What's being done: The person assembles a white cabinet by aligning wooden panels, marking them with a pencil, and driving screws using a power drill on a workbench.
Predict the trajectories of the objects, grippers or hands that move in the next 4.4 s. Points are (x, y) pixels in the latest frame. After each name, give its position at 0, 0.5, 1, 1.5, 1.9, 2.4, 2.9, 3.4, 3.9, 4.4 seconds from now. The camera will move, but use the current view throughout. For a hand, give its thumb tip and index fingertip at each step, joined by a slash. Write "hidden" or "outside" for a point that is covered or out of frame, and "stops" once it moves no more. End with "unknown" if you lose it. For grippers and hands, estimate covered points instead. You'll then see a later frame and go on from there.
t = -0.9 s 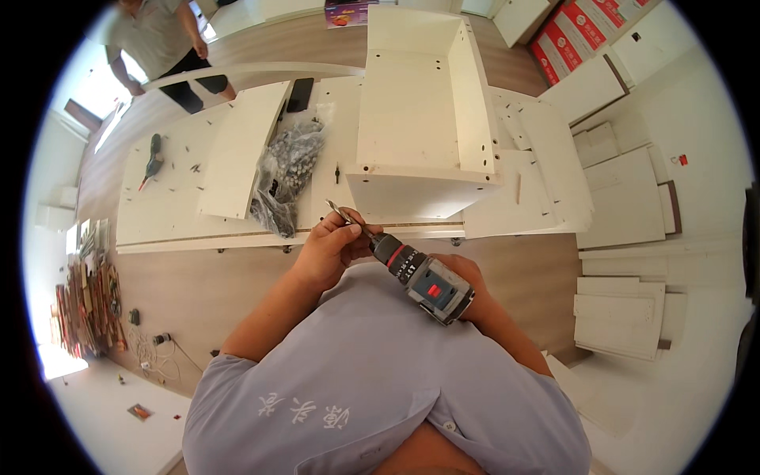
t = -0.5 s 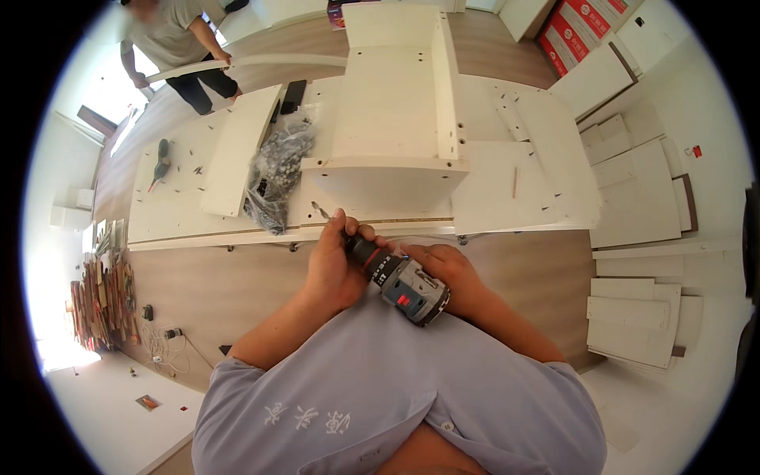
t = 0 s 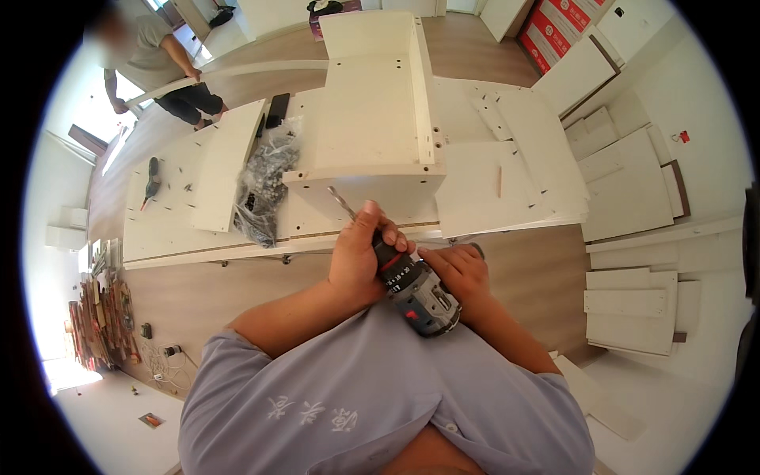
gray and blue cordless power drill: (414, 289) (451, 236) (344, 123) (340, 113) (340, 111) (325, 112) (327, 113) (326, 116) (322, 110) (307, 97)
left hand: (367, 200)/(379, 223) (350, 240)/(350, 217) (346, 207)/(349, 186) (347, 206)/(347, 193) (348, 207)/(349, 194) (348, 205)/(349, 191) (351, 202)/(350, 187) (350, 201)/(349, 188) (350, 205)/(352, 190) (346, 203)/(346, 189)
right hand: (429, 280)/(423, 248) (436, 269)/(450, 221) (366, 161)/(368, 97) (344, 150)/(354, 100) (344, 148)/(353, 100) (332, 136)/(334, 105) (346, 138)/(346, 110) (343, 146)/(346, 118) (348, 136)/(347, 107) (346, 118)/(337, 90)

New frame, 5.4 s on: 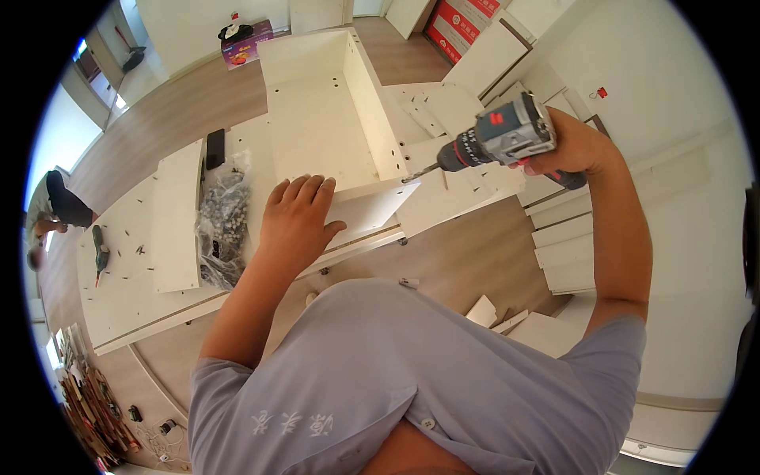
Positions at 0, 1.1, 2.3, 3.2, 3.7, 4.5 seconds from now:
gray and blue cordless power drill: (505, 134) (442, 116) (429, 117) (469, 80) (534, 187) (425, 203)
left hand: (338, 221)/(330, 187) (348, 211)/(319, 206) (345, 210)/(316, 206) (340, 212)/(318, 199) (414, 270)/(411, 265) (374, 205)/(340, 198)
right hand: (534, 171)/(511, 141) (488, 132)/(456, 102) (485, 127)/(454, 118) (511, 118)/(482, 99) (520, 214)/(519, 187) (430, 222)/(435, 196)

